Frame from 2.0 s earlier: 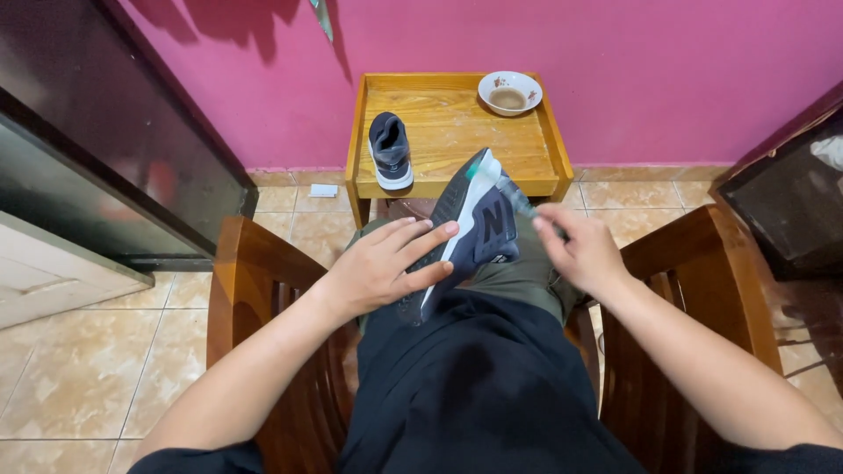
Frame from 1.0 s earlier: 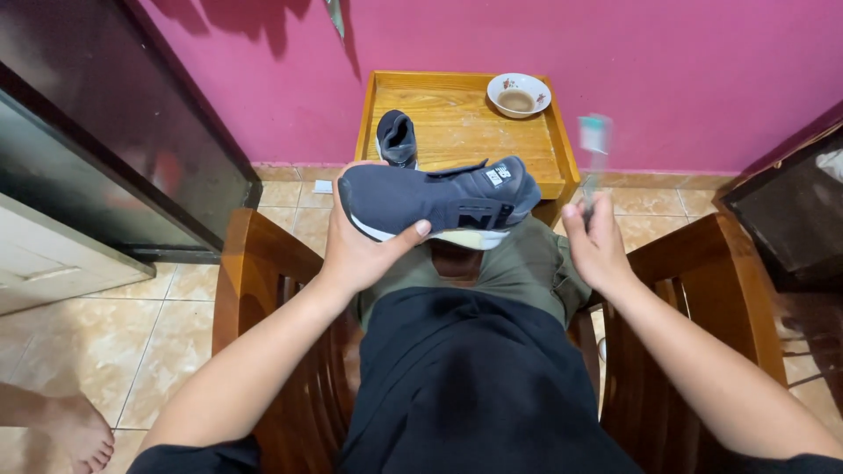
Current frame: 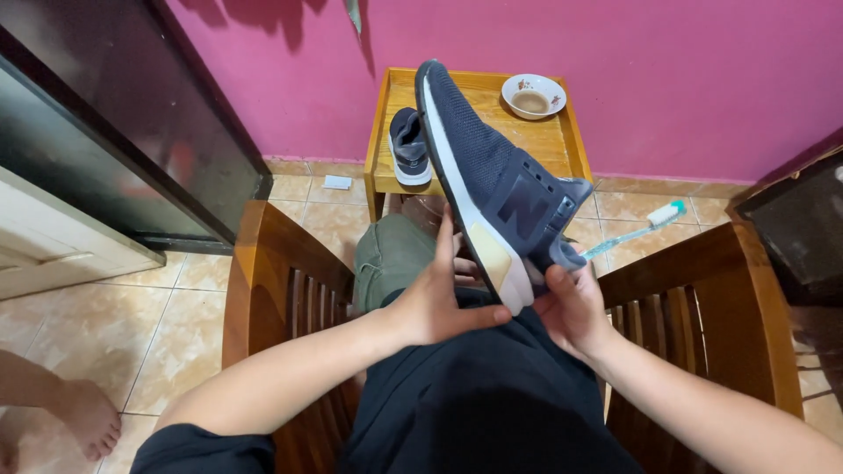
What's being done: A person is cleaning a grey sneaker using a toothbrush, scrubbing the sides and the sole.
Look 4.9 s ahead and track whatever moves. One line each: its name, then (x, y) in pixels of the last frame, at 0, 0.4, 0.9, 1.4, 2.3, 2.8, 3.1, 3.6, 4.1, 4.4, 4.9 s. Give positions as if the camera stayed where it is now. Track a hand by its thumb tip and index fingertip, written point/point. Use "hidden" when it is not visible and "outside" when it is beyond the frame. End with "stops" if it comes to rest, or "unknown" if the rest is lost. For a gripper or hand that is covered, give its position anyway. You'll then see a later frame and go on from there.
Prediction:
grey sneaker: (493, 187) (472, 177) (490, 178) (498, 177) (486, 167) (488, 164) (495, 161) (494, 167) (493, 170) stops
teal toothbrush: (630, 234) (605, 222) (598, 225) (594, 222) (552, 203) (557, 200) (599, 171) (539, 212) (573, 178) (518, 225) (575, 175)
left hand: (509, 314)/(443, 201) (494, 286)/(441, 187) (502, 300)/(436, 177) (497, 302)/(438, 183) (456, 255)/(434, 173) (455, 262)/(431, 180) (455, 259)/(437, 198) (448, 250)/(442, 204) (446, 249)/(442, 209) (445, 253)/(443, 216) (445, 254)/(442, 218)
right hand: (546, 259)/(550, 246) (533, 282)/(553, 260) (536, 268)/(551, 259) (537, 268)/(553, 260) (559, 236)/(558, 225) (570, 229)/(569, 215) (602, 215)/(607, 189) (567, 236)/(562, 215) (583, 222)/(579, 198) (550, 248)/(542, 229) (586, 222)/(580, 200)

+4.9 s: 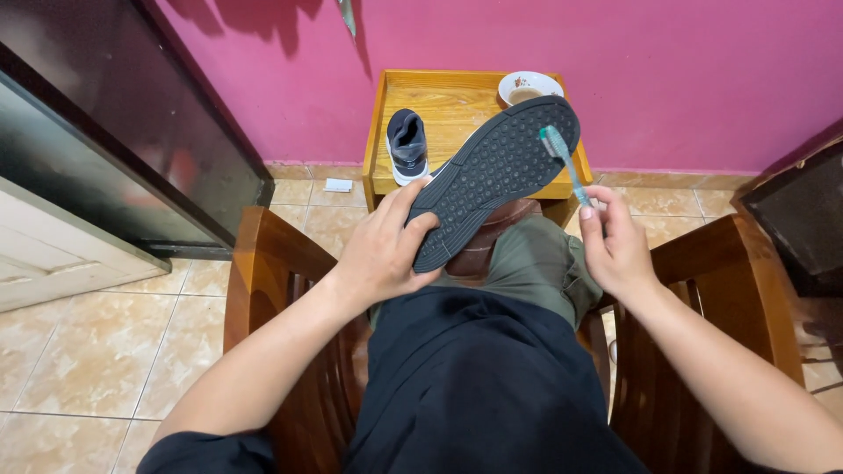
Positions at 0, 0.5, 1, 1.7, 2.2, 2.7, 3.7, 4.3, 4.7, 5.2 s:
teal toothbrush: (570, 171) (541, 203) (545, 204) (561, 167) (543, 185) (544, 190) (526, 208) (535, 203) (547, 188) (541, 196)
right hand: (582, 218)/(576, 197) (565, 229)/(558, 209) (562, 231)/(555, 210) (566, 217)/(565, 188) (555, 228)/(546, 203) (558, 223)/(545, 198) (553, 235)/(540, 213) (557, 232)/(549, 213) stops

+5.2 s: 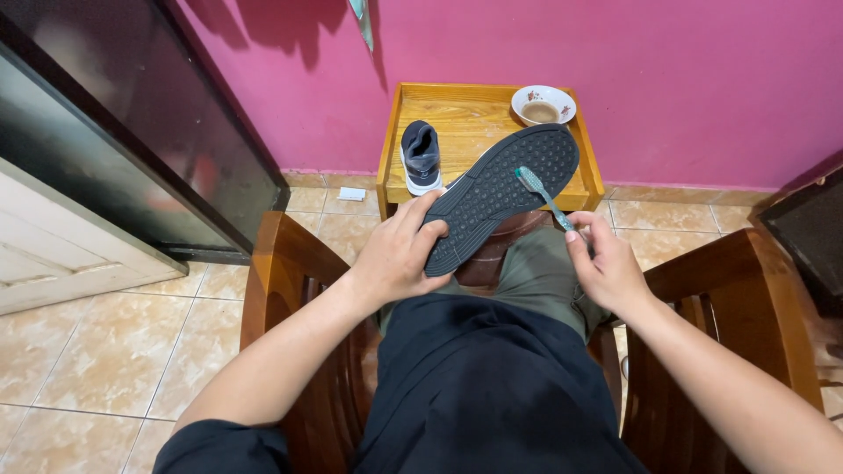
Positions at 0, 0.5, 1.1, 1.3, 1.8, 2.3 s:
teal toothbrush: (553, 207) (568, 196) (535, 219) (537, 216) (546, 201) (506, 240)
right hand: (567, 239)/(563, 221) (576, 235)/(571, 218) (554, 244)/(545, 218) (557, 244)/(546, 220) (551, 239)/(543, 216) (530, 262)/(522, 236)

